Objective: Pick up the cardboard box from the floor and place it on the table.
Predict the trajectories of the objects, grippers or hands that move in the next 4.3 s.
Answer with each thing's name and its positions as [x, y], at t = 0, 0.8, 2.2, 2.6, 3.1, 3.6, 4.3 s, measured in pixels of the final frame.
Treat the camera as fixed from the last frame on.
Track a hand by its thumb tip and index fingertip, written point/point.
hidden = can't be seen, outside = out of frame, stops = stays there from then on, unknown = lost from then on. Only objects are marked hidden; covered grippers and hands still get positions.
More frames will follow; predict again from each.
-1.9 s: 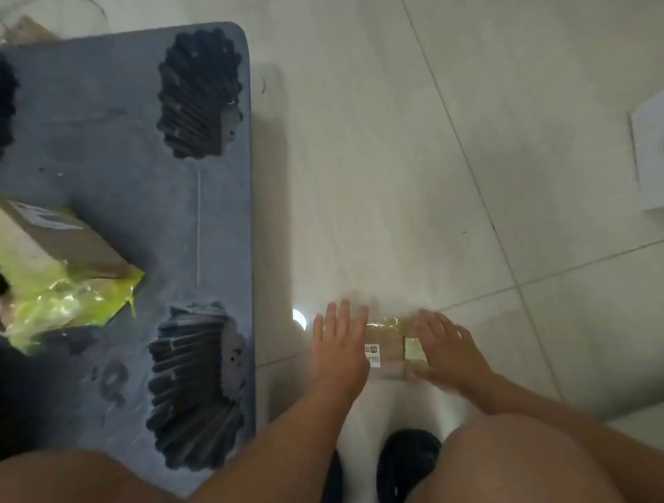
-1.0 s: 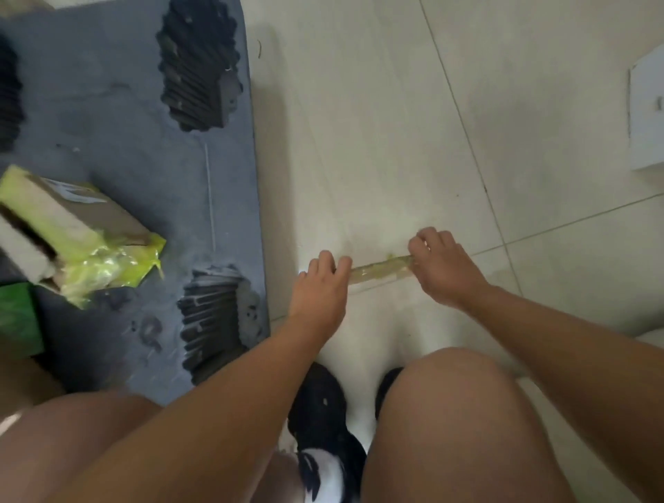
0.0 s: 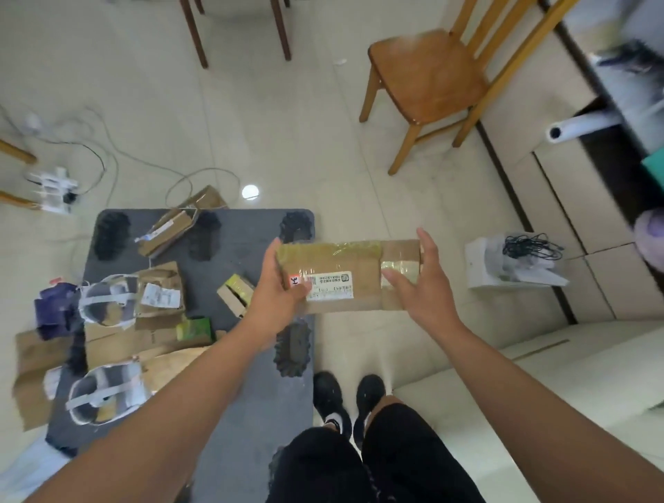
small brown cardboard box with white label: [349, 276] [439, 150] outside outside outside outside outside
left hand: [308, 284]/[278, 240] [420, 177]/[410, 151] outside outside outside outside outside
right hand: [385, 270]/[419, 228] [486, 160]/[481, 140] outside outside outside outside outside

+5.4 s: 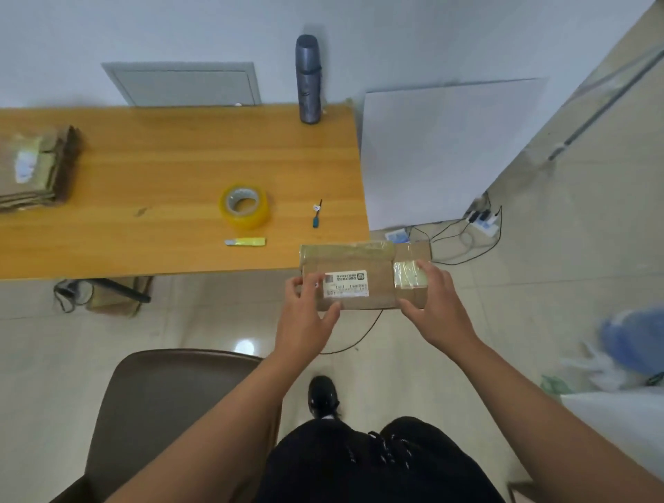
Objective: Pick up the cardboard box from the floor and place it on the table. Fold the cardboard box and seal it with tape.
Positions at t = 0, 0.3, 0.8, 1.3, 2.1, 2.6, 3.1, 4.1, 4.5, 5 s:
small brown cardboard box with white label: [365, 276] [333, 224] [289, 182] [241, 159] [157, 166] [167, 176] [161, 188] [145, 180] [137, 192] [137, 192]
left hand: [338, 301]/[326, 275] [310, 249]/[295, 227] [273, 204]/[254, 187] [223, 177]/[206, 160] [137, 178]/[129, 165] [149, 186]/[143, 176] [144, 194]/[138, 186] [123, 183]/[96, 159] [123, 202]/[101, 181] [119, 205]/[98, 182]
right hand: [400, 300]/[417, 261] [367, 244]/[380, 210] [320, 195]/[327, 165] [270, 171]/[280, 147] [174, 175]/[198, 160] [176, 185]/[200, 173] [171, 195]/[187, 182] [159, 183]/[194, 170] [147, 200]/[179, 178] [156, 205]/[172, 178]

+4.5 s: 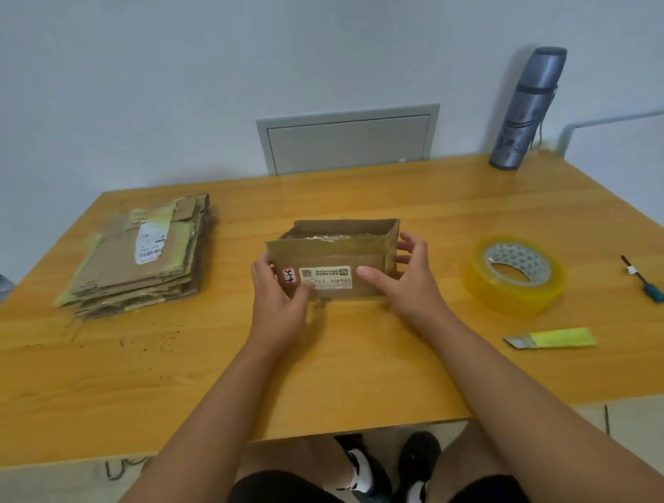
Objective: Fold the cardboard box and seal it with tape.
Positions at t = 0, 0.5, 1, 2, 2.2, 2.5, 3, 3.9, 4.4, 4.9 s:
small brown cardboard box with white label: [334, 261] [339, 259] [349, 257] [345, 262] [345, 262] [344, 259] [348, 267] [342, 282] stops
left hand: [308, 281]/[277, 247] [305, 284]/[284, 244] [319, 281]/[309, 246] [298, 255]/[306, 249] [299, 252]/[302, 247] [302, 249]/[290, 210] [301, 258]/[308, 251] [325, 285]/[324, 272] [332, 286]/[326, 270] [331, 286]/[327, 269]
right hand: [359, 271]/[400, 233] [365, 281]/[394, 233] [383, 265]/[400, 234] [394, 252]/[387, 245] [391, 249]/[391, 242] [389, 243]/[405, 210] [386, 250]/[384, 239] [351, 271]/[347, 250] [351, 259]/[351, 264] [349, 277]/[346, 268]

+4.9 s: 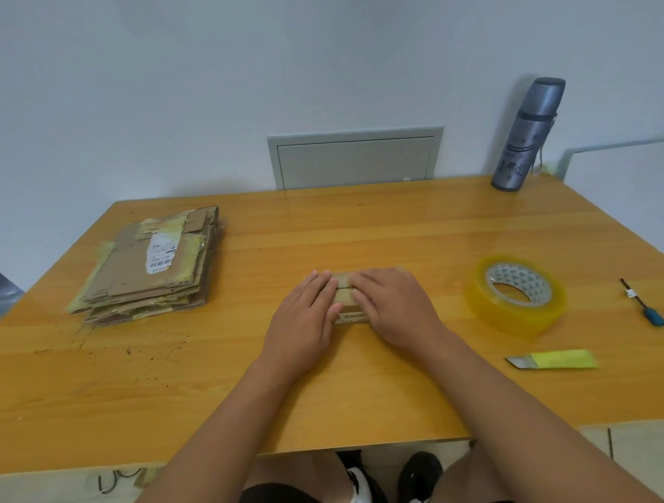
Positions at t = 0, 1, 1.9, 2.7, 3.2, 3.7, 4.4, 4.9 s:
small brown cardboard box with white label: [349, 297] [368, 290] [353, 293] [362, 292] [363, 297] stops
roll of yellowish packing tape: [516, 294] [519, 288] [392, 259] [392, 242] [373, 256] [375, 248] [362, 249] [362, 251]
left hand: [337, 302]/[332, 284] [349, 298]/[346, 273] [347, 282]/[328, 249] [329, 264]/[333, 268] [313, 257]/[325, 268] [305, 259]/[313, 272] [296, 274]/[303, 282] [310, 276]/[313, 284]
right hand: [355, 293]/[351, 283] [485, 308]/[495, 285] [382, 296]/[383, 264] [383, 275]/[379, 238] [365, 267]/[359, 215] [382, 256]/[398, 226] [374, 256]/[384, 239] [375, 259]/[390, 253]

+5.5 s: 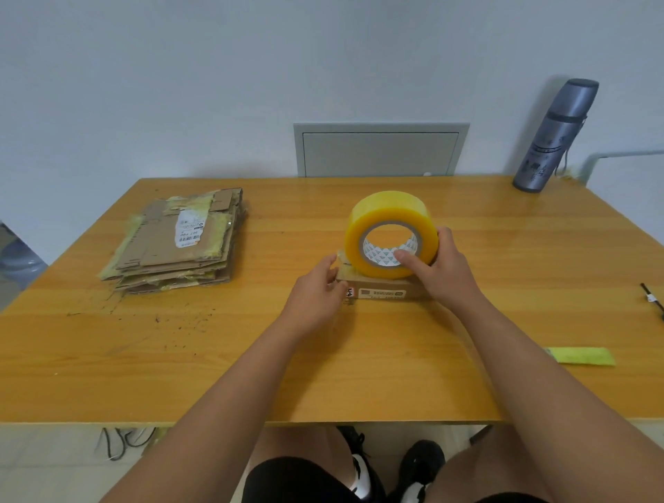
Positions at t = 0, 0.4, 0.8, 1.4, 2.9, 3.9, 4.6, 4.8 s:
small brown cardboard box with white label: [384, 285] [381, 284] [374, 284] [379, 283] [378, 277] [373, 271] [352, 259] [352, 258]
roll of yellowish packing tape: [391, 235] [392, 235] [377, 233] [400, 236] [427, 238] [448, 252] [443, 265] [443, 267]
left hand: [344, 279]/[341, 252] [350, 285]/[346, 257] [338, 280]/[334, 248] [340, 290]/[334, 248] [370, 286]/[355, 262] [391, 287]/[382, 256] [385, 282]/[374, 252] [382, 279]/[380, 252]
right hand: [397, 251]/[416, 239] [397, 255]/[418, 239] [383, 255]/[409, 240] [410, 250]/[422, 233] [439, 259]/[455, 245] [459, 269]/[467, 257] [456, 276]/[473, 276] [455, 279]/[474, 277]

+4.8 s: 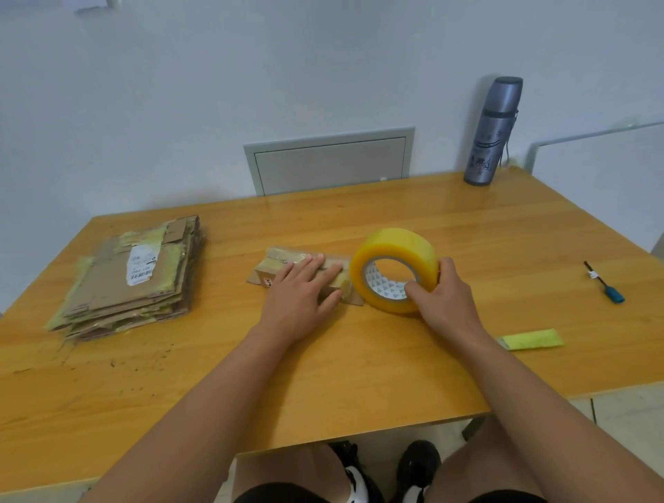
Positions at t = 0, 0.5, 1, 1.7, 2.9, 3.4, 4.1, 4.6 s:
small brown cardboard box with white label: [305, 274] [297, 265] [280, 261] [283, 276] [281, 278] [281, 276] stops
roll of yellowish packing tape: [394, 272] [389, 274] [390, 273] [408, 268] [408, 274] [401, 269] [432, 272] [441, 264]
utility blade with yellow-green handle: [529, 340] [529, 340] [529, 340] [529, 340] [400, 289] [423, 239] [435, 251] [344, 237]
left hand: [338, 291]/[336, 263] [324, 279]/[326, 254] [302, 270]/[316, 244] [315, 281]/[322, 253] [317, 288]/[323, 254] [318, 286]/[321, 254] [314, 285]/[321, 251] [311, 286]/[318, 252]
right hand: [406, 282]/[424, 278] [401, 291]/[414, 275] [403, 283]/[412, 235] [424, 272]/[444, 243] [405, 303]/[403, 295] [412, 270]/[438, 244] [464, 273]/[466, 256] [361, 248]/[360, 231]

